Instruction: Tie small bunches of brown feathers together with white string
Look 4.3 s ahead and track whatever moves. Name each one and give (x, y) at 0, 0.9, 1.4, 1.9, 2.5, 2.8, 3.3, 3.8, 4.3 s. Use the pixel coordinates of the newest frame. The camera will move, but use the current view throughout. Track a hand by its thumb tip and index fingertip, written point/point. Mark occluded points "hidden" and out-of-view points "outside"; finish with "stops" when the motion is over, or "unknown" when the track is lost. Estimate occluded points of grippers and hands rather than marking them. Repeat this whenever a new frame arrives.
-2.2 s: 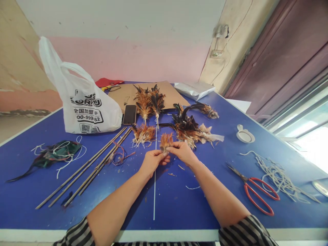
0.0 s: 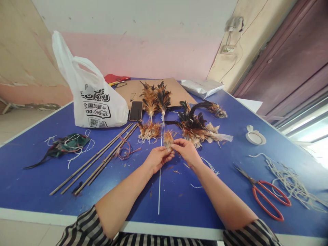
small bunch of brown feathers: (169, 141) (165, 140) (163, 140) (166, 140) (169, 139) (169, 140) (172, 142) (178, 142) (174, 142)
right hand: (173, 145)/(173, 145) (171, 147)/(171, 147) (177, 142)/(176, 143) (170, 148)/(172, 149) (172, 148)/(172, 146) (172, 147)/(173, 147) (173, 149)/(172, 147) (173, 148)/(171, 147) (180, 146)/(177, 144)

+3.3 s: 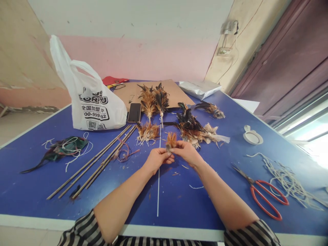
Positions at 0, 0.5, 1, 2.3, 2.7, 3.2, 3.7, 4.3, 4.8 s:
right hand: (171, 151)/(170, 148) (171, 149)/(170, 149) (179, 148)/(175, 145) (173, 149)/(174, 150) (172, 150)/(171, 150) (199, 139)/(196, 138) (196, 140)/(195, 141) (195, 142)/(195, 142) (193, 140)/(193, 141)

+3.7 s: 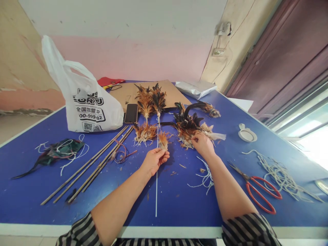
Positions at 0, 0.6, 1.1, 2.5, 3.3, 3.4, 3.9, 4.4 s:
right hand: (193, 140)/(192, 140) (192, 141)/(192, 141) (190, 139)/(190, 140) (184, 145)/(185, 146) (169, 150)/(169, 151) (169, 150)/(169, 151) (170, 149)/(168, 145) (172, 150)/(170, 146)

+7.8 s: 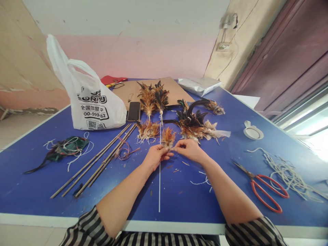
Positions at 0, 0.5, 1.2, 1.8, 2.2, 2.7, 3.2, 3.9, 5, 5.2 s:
small bunch of brown feathers: (168, 139) (171, 139) (174, 140) (175, 141) (174, 141) (174, 142) (164, 138) (168, 138) (172, 140) (174, 141)
left hand: (171, 148)/(171, 148) (172, 149)/(172, 150) (174, 151)/(175, 154) (175, 154)/(175, 155) (174, 153)/(174, 154) (175, 155)/(174, 159) (169, 147)/(169, 148) (172, 149)/(171, 153) (174, 151)/(175, 151) (175, 152)/(176, 153)
right hand: (175, 149)/(176, 151) (174, 146)/(174, 147) (172, 147)/(171, 147) (174, 148)/(172, 148) (172, 147)/(171, 147) (172, 149)/(172, 150) (170, 152)/(172, 143) (171, 151)/(171, 144) (205, 170)/(202, 171) unknown

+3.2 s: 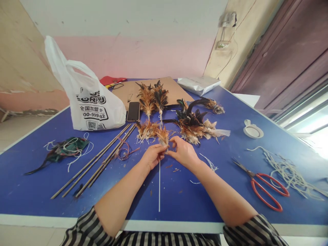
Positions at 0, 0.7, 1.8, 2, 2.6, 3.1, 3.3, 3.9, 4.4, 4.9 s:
small bunch of brown feathers: (163, 138) (167, 138) (171, 139) (173, 140) (170, 136) (169, 140) (169, 139) (163, 134) (171, 142) (168, 141)
short piece of white string: hidden hidden hidden hidden (183, 158) (173, 154) (174, 156) (170, 152) stops
left hand: (169, 147)/(168, 148) (171, 149)/(171, 152) (174, 150)/(174, 151) (175, 152)/(176, 153) (173, 149)/(175, 148) (171, 149)/(172, 150) (170, 148)/(170, 150) (166, 145)/(167, 145) (172, 152)/(171, 154) (168, 150)/(168, 154)
right hand: (169, 151)/(171, 142) (171, 151)/(171, 144) (204, 169)/(202, 170) unknown

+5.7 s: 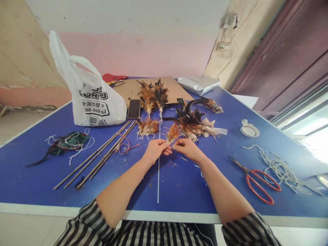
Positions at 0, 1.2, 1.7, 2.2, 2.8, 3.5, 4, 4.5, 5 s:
small bunch of brown feathers: (173, 134) (173, 137) (169, 135) (171, 137) (177, 138) (169, 134) (179, 149) (172, 137) (167, 133)
short piece of white string: (171, 146) (171, 145) (167, 143) (166, 142) (173, 146) (170, 141) (175, 155) (170, 149) (165, 143)
left hand: (171, 144)/(171, 146) (172, 143)/(172, 146) (168, 142)/(168, 145) (169, 144)/(169, 146) (172, 146)/(174, 147) (167, 144)/(169, 142) (175, 154)/(176, 157) (169, 146)/(170, 146) (164, 141)/(166, 142)
right hand: (173, 147)/(173, 149) (174, 146)/(173, 148) (172, 148)/(170, 150) (170, 149)/(167, 152) (176, 146)/(174, 147) (177, 141)/(174, 141) (175, 144)/(175, 147) (171, 145)/(169, 148) (168, 147)/(167, 145)

